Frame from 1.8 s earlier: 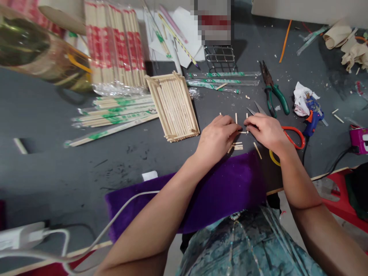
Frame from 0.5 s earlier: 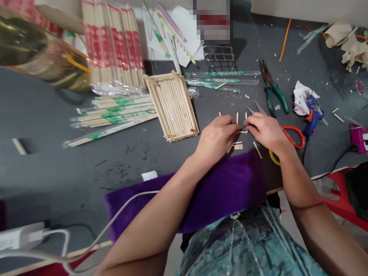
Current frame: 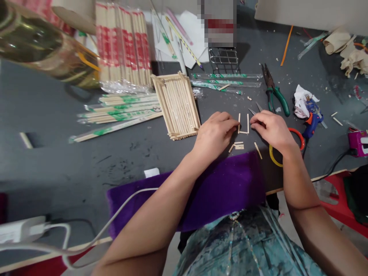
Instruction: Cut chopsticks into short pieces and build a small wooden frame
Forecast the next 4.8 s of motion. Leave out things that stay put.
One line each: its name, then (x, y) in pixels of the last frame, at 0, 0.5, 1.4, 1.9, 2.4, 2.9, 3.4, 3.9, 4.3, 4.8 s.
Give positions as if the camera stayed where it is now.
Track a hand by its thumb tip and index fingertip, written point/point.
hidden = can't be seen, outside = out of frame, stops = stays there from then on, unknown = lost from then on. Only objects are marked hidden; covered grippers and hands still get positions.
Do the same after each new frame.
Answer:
short chopstick piece: hidden hidden hidden hidden hidden (237, 143) (242, 141) (238, 142) (246, 112) (246, 113)
left hand: (234, 126)/(241, 127) (237, 130)/(241, 131) (239, 130)/(241, 131) (238, 129)/(243, 130) (238, 127)/(243, 128) (218, 106)/(225, 108) (219, 106)/(227, 108) (221, 108)/(229, 108) (230, 117)/(237, 119) (232, 118)/(238, 121)
right hand: (254, 124)/(250, 127) (244, 132)/(243, 134) (244, 130)/(245, 134) (253, 127)/(253, 131) (252, 128)/(252, 131) (237, 146)/(241, 148) (243, 139)/(244, 142) (241, 139)/(243, 144) (252, 112)/(249, 117) (252, 109)/(249, 112)

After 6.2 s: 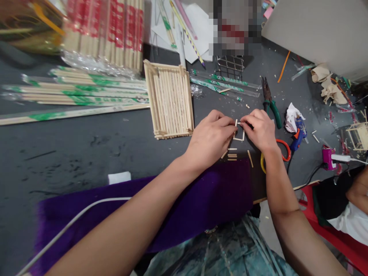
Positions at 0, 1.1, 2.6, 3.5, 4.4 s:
left hand: (236, 131)/(239, 133) (236, 134)/(238, 138) (236, 138)/(239, 140) stops
right hand: (242, 122)/(240, 124) (243, 120)/(240, 124) (247, 131)/(243, 132) (246, 131)/(240, 134) (246, 132)/(241, 135)

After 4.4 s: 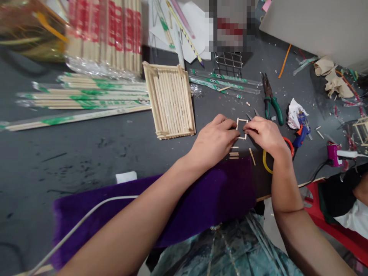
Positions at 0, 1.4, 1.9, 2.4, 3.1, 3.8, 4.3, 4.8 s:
right hand: (247, 130)/(242, 133) (250, 128)/(247, 132) (249, 128)/(247, 132) (250, 128)/(247, 132) (243, 119)/(239, 121) (242, 118)/(240, 122) (255, 118)/(251, 121) (249, 127)/(248, 130)

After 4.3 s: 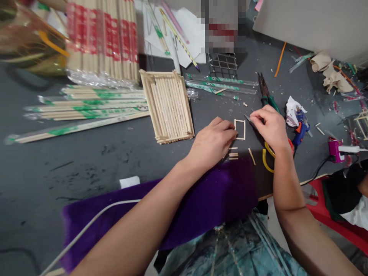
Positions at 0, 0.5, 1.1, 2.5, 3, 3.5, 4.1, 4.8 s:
long chopstick piece: (252, 156) (252, 156) (252, 156) (252, 152) (251, 139) (243, 130) (242, 130) (254, 154)
left hand: (234, 136)/(238, 138) (235, 136)/(239, 137) (235, 135)/(238, 137) (197, 97)/(203, 91) (199, 99)/(206, 94) (204, 101)/(211, 98) (206, 102)/(212, 99) (209, 105)/(215, 99)
right hand: (252, 117)/(249, 121) (248, 127)/(246, 130) (248, 126)/(247, 130) (255, 152)/(256, 157) (252, 138)/(253, 143) (246, 130)/(246, 135) (246, 129)/(248, 135) (253, 147)/(252, 152)

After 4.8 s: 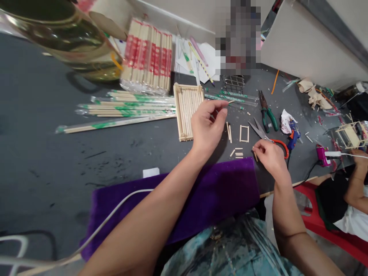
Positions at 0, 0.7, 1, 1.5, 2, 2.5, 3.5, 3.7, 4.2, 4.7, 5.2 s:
short chopstick piece: (239, 149) (248, 137) (245, 134) (249, 130) (246, 130) (244, 133) stops
right hand: (254, 149)/(253, 153) (251, 137)/(249, 141) (248, 135)/(248, 138) (252, 130)/(249, 131) (248, 130)/(247, 133) (245, 130)/(244, 135) (245, 132)/(248, 137) (245, 132)/(248, 138) (246, 132)/(247, 138) (246, 131)/(248, 137) (247, 145)/(245, 150)

